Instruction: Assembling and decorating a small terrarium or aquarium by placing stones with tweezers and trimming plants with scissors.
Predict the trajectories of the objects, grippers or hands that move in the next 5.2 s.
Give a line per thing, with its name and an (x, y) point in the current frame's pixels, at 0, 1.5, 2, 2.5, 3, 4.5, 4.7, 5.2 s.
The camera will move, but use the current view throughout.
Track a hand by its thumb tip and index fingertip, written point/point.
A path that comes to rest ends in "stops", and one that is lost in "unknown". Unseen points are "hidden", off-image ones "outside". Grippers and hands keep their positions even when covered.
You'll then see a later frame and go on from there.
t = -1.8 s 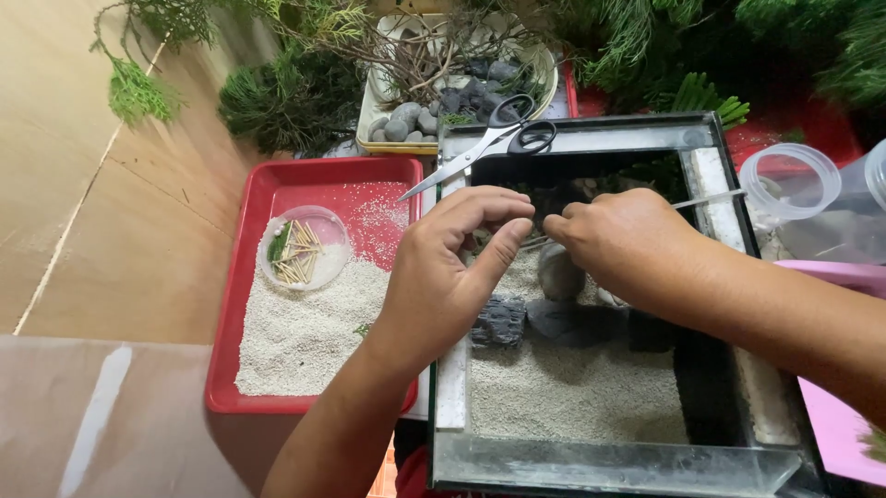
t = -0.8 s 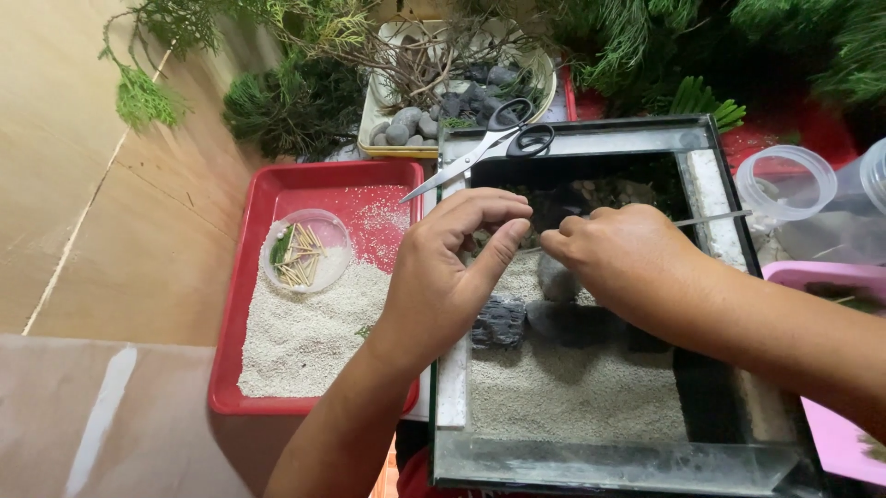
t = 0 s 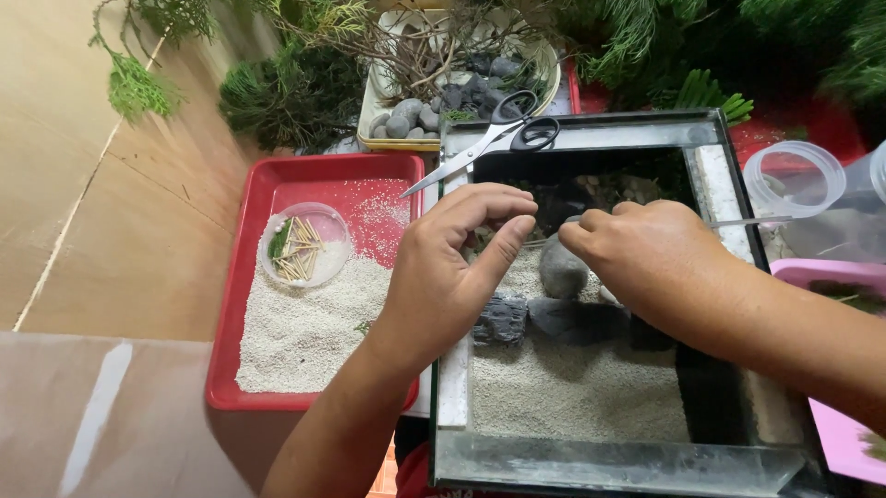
long metal tweezers: (658, 230) (652, 237) (649, 236) (648, 238) (653, 240) (650, 242) (657, 243) (650, 248)
right hand: (608, 260)/(590, 248) (602, 258)/(591, 252) (597, 259)/(586, 256) (598, 263)/(587, 256) (614, 262)/(598, 254) (605, 270)/(590, 261) (617, 270)/(605, 265) (686, 269)/(678, 274)

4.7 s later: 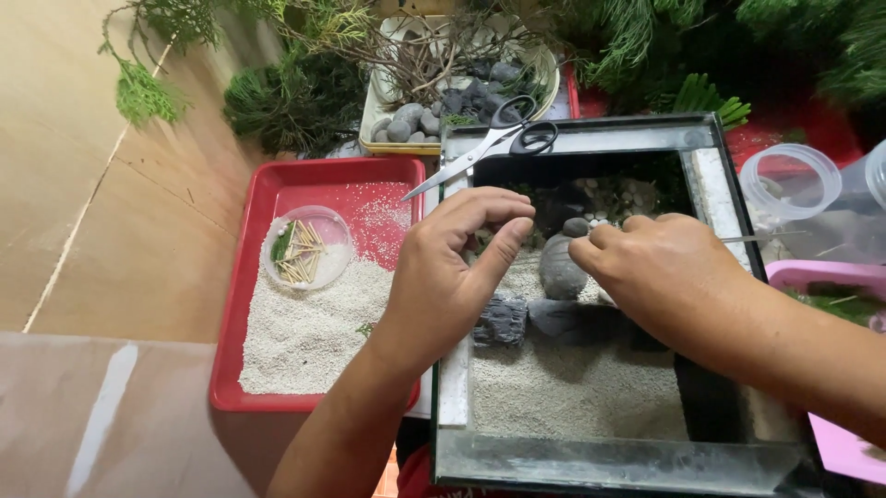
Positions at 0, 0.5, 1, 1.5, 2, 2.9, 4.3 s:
long metal tweezers: (653, 243) (646, 253) (674, 261) (687, 245) (690, 239) (680, 235) (523, 70)
left hand: (525, 225)/(533, 217) (520, 226)/(529, 218) (418, 269)/(418, 268) (314, 296)/(340, 300) (325, 253)/(345, 258) (331, 241)/(343, 246) (147, 6)/outside
right hand: (615, 270)/(603, 265) (681, 268)/(673, 273) (684, 263)/(684, 245) (700, 263)/(698, 234) (701, 262)/(699, 228) (708, 263)/(712, 224) (571, 139)/(499, 110)

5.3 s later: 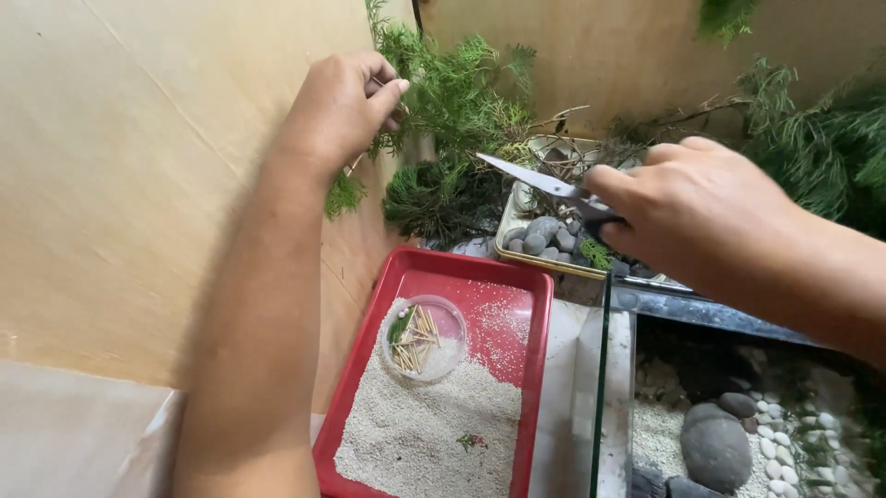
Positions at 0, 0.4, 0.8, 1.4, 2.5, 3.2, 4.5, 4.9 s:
long metal tweezers: hidden hidden hidden (775, 264) (775, 264) (775, 264) (775, 264) outside
black-handled scissors: (570, 195) (485, 180) (479, 174) (467, 170) (458, 177) (481, 181) (685, 332) (685, 332)
small green sprig: hidden hidden hidden hidden hidden hidden (647, 344) (692, 391)
left hand: (406, 88)/(406, 103) (402, 82)/(404, 107) (396, 120)/(407, 105) (401, 86)/(405, 102) (407, 89)/(406, 102) (390, 84)/(390, 101) (631, 347)/(638, 343) (677, 404)/(674, 402)
right hand: (608, 229)/(621, 202) (499, 210)/(510, 190) (491, 199)/(500, 183) (485, 198)/(488, 182) (461, 207)/(472, 193) (483, 207)/(508, 201) (721, 277)/(727, 289) (850, 391)/outside

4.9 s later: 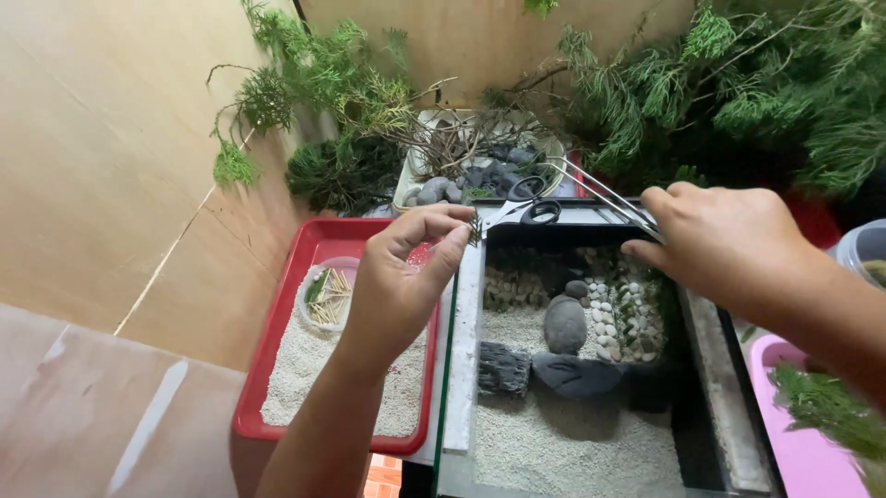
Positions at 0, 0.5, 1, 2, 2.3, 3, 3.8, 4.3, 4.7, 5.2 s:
long metal tweezers: (642, 221) (681, 221) (757, 267) (697, 367) (712, 334) (698, 313) (690, 308) (691, 308) (696, 312) (701, 312)
small green sprig: (475, 228) (538, 302) (534, 303) (538, 306) (537, 304) (540, 305) (541, 307) (542, 306) (537, 303) (538, 297)
left hand: (462, 235)/(469, 242) (524, 311)/(530, 313) (521, 308)/(530, 303) (529, 314)/(537, 311) (527, 311)/(535, 308) (528, 310)/(535, 310) (533, 315)/(538, 312) (535, 315)/(540, 312) (529, 308)/(534, 288) (492, 296)/(501, 260)
right hand: (626, 248)/(663, 220) (678, 237)/(700, 235) (778, 288)/(765, 257) (692, 380)/(683, 356) (717, 356)/(690, 315) (706, 327)/(683, 296) (696, 320)/(679, 300) (696, 318)/(680, 300) (694, 322)/(683, 309) (696, 320)/(694, 309)

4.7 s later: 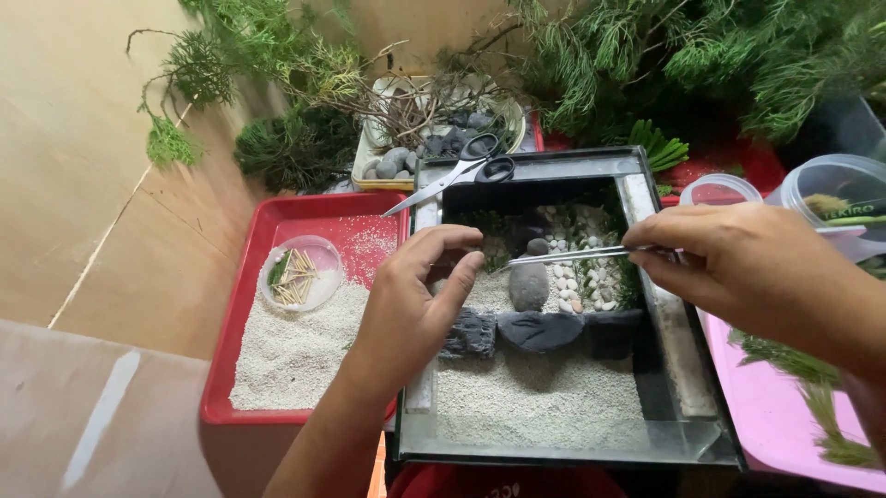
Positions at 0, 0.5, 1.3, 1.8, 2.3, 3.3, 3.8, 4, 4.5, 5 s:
long metal tweezers: (642, 250) (646, 249) (610, 244) (605, 246) (605, 245) (607, 249) stops
small green sprig: (494, 260) (495, 253) (474, 264) hidden hidden hidden hidden hidden hidden hidden
left hand: (478, 258)/(484, 241) (439, 250)/(448, 213) (442, 256)/(455, 234) (441, 255)/(454, 235) (444, 259)/(457, 239) stops
right hand: (643, 263)/(634, 252) (646, 260)/(644, 251) (596, 273)/(552, 248) (595, 272)/(565, 261) (585, 273)/(563, 262) (580, 275)/(561, 265) stops

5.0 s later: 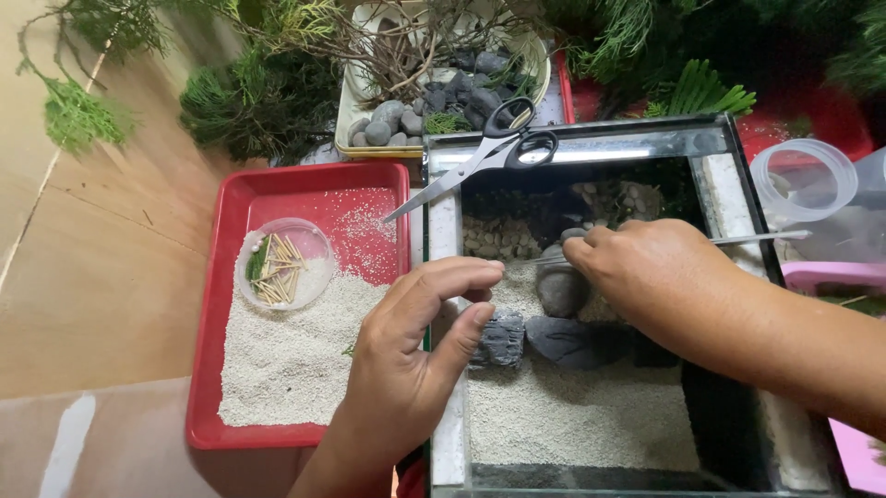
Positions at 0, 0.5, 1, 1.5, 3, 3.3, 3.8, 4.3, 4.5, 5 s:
long metal tweezers: (651, 248) (650, 247) (648, 249) (648, 250) (671, 260) (665, 262) (656, 266) (662, 265) (693, 257) (724, 318)
left hand: (485, 308)/(496, 278) (485, 310)/(499, 277) (485, 312)/(499, 279) (487, 311)/(497, 279) (483, 311)/(497, 279) (483, 311)/(497, 282) (483, 311)/(498, 281) (482, 312)/(496, 282) (484, 315)/(498, 285) (489, 332)/(481, 327)
right hand: (615, 274)/(593, 264) (619, 276)/(591, 263) (609, 277)/(589, 265) (613, 276)/(593, 263) (647, 284)/(615, 270) (646, 283)/(611, 268) (618, 287)/(603, 280) (629, 283)/(607, 275) (663, 284)/(648, 279) (708, 342)/(676, 301)

